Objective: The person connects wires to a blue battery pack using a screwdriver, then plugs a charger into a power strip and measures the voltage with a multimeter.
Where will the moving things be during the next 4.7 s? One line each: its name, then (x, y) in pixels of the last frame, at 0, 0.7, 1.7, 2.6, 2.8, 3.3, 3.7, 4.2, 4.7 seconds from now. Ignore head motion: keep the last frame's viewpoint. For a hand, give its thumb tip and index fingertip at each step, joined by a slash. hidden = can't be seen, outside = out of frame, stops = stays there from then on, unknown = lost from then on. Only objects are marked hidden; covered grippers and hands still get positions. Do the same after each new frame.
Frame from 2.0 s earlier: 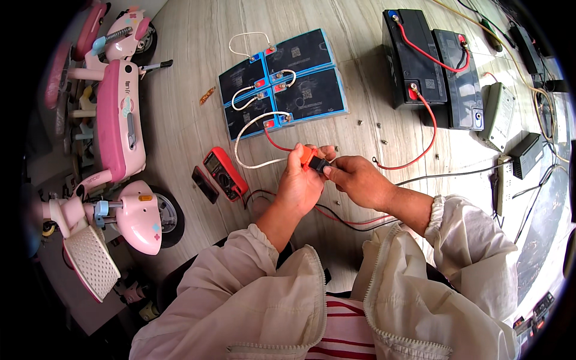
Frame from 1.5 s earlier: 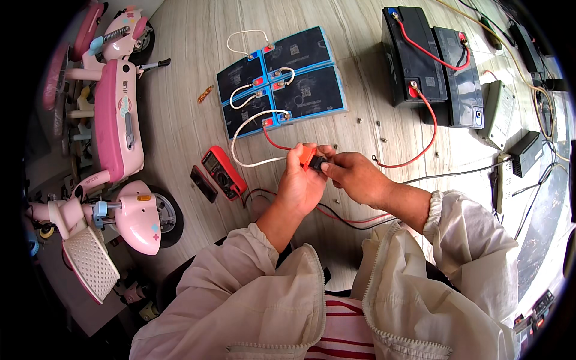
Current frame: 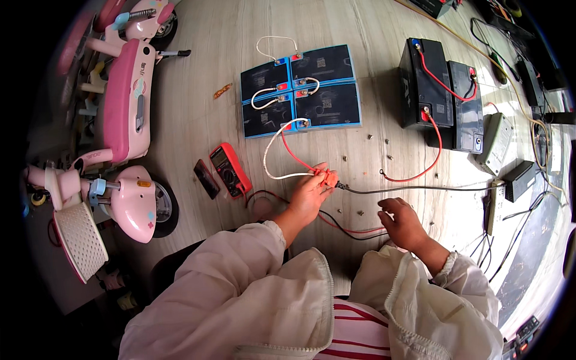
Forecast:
black mains plug with cord: hidden hidden hidden hidden hidden (508, 226) (506, 221) (503, 223) (501, 217)
left hand: (320, 174)/(325, 165) (273, 164)/(281, 162) (332, 175)/(330, 158) (175, 135)/(197, 135) (158, 161)/(177, 157) (167, 162)/(186, 156) (161, 164)/(179, 160) (167, 158)/(192, 155) (149, 154)/(174, 147)
right hand: (380, 214)/(380, 205) (378, 213)/(377, 208) (379, 215)/(378, 210) (492, 240)/(495, 235) (480, 222)/(486, 211) (504, 231)/(505, 232) (504, 226)/(505, 228) (505, 224)/(505, 225) (501, 221)/(502, 224)

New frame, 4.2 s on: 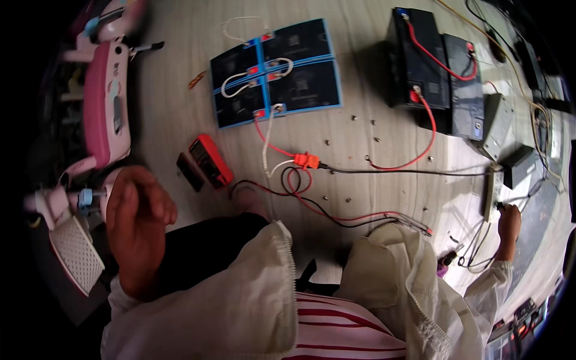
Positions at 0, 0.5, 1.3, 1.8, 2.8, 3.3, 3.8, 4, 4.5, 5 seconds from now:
black charger brick: (517, 166) (517, 166) (519, 158) (527, 163) (475, 182) (468, 176) (465, 175) (467, 178) stops
left hand: (124, 183)/(148, 174) (108, 182)/(130, 169) (123, 178)/(138, 166) (128, 181)/(142, 170) (128, 181)/(143, 169) (126, 182)/(143, 170) (129, 186)/(148, 176) (138, 190)/(158, 180) (177, 222)/(186, 194) (214, 248)/(222, 206)
right hand: (502, 207)/(503, 207) (498, 204)/(500, 206) (511, 150)/(510, 166) (531, 156)/(522, 158) (460, 184)/(464, 196) (460, 175)/(463, 189) (465, 192)/(450, 191) (465, 194)/(458, 192) (459, 198)/(466, 184) (457, 198)/(464, 185)

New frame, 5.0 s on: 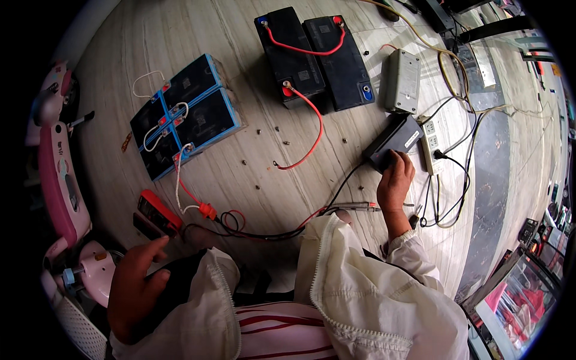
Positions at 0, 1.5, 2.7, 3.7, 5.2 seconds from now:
black charger brick: (393, 142) (393, 143) (393, 143) (448, 151) (412, 139)
right hand: (391, 167)/(393, 152) (392, 166)/(394, 152) (389, 164)/(400, 150) (470, 161)/(441, 131) (407, 132)/(430, 137)

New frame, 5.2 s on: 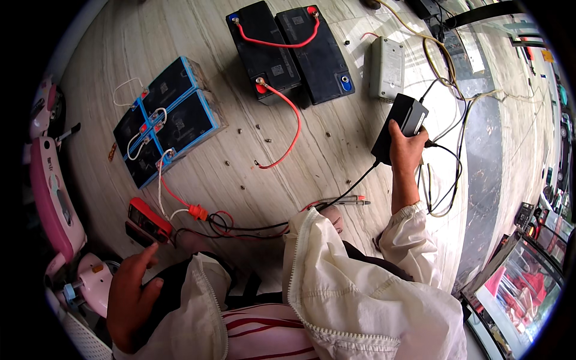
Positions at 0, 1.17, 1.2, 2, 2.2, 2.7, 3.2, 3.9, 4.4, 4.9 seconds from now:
black charger brick: (400, 129) (382, 143) (383, 143) (356, 160) stops
red and black multimeter probes with leads: (349, 200) (349, 200) (349, 200) (349, 200) (349, 200) (311, 215) (255, 217) (456, 111) hidden (295, 49)
left hand: (159, 288)/(151, 247) (158, 287)/(151, 246) (159, 287)/(151, 246) (180, 246)/(180, 236) (195, 238)/(195, 227) (215, 246)/(213, 238) (169, 239)/(176, 238) (163, 224)/(169, 225) (192, 245)/(196, 245) (212, 253)/(213, 249)
right hand: (393, 121)/(419, 126) (402, 134)/(413, 139) (402, 134)/(414, 139) (257, 212)/(254, 205) (268, 215)/(267, 209) (262, 233)/(260, 229) (206, 257)/(206, 253) (201, 300)/(192, 289) unknown

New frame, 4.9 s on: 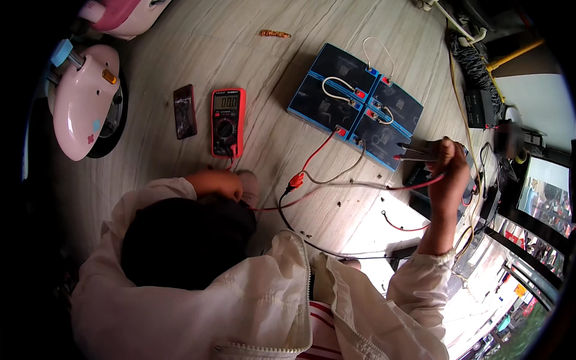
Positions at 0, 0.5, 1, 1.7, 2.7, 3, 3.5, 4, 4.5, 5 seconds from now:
red and black multimeter probes with leads: (419, 153) (396, 134) (403, 105) (396, 105) (400, 99) (404, 99) (401, 97) (404, 97) (386, 88) (382, 87)
right hand: (442, 140)/(435, 151) (413, 130)/(400, 131) (413, 95)/(404, 94) (407, 94)/(398, 94) (411, 85)/(403, 85) (414, 85)/(406, 85) (408, 81)/(400, 82) (405, 82)/(399, 82) (394, 75)/(385, 75) (389, 74)/(380, 74)

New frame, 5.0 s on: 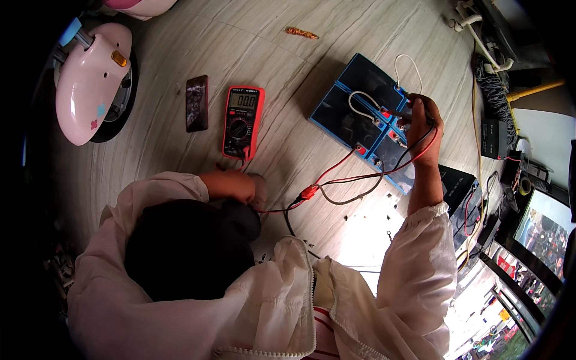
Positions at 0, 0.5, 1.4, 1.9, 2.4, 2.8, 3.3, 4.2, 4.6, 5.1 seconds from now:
red and black multimeter probes with leads: (406, 106) (407, 103) (404, 102) (405, 101) (439, 127) (382, 284) (305, 256) stops
left hand: (241, 208)/(242, 204) (241, 208)/(243, 204) (242, 203)/(241, 206) (243, 203)/(242, 204) (242, 202)/(239, 203) (240, 207)/(237, 201) (239, 189)/(249, 184) (344, 273)/(349, 230) (359, 300)/(375, 256) (339, 322)/(365, 272)
right hand: (420, 99)/(409, 97) (421, 94)/(410, 93) (418, 92)/(407, 91) (416, 91)/(407, 92) (464, 135)/(447, 125) (377, 269)/(374, 272) (331, 278)/(334, 270) (356, 267)/(356, 266) (342, 271)/(348, 266) (326, 256)/(326, 250)

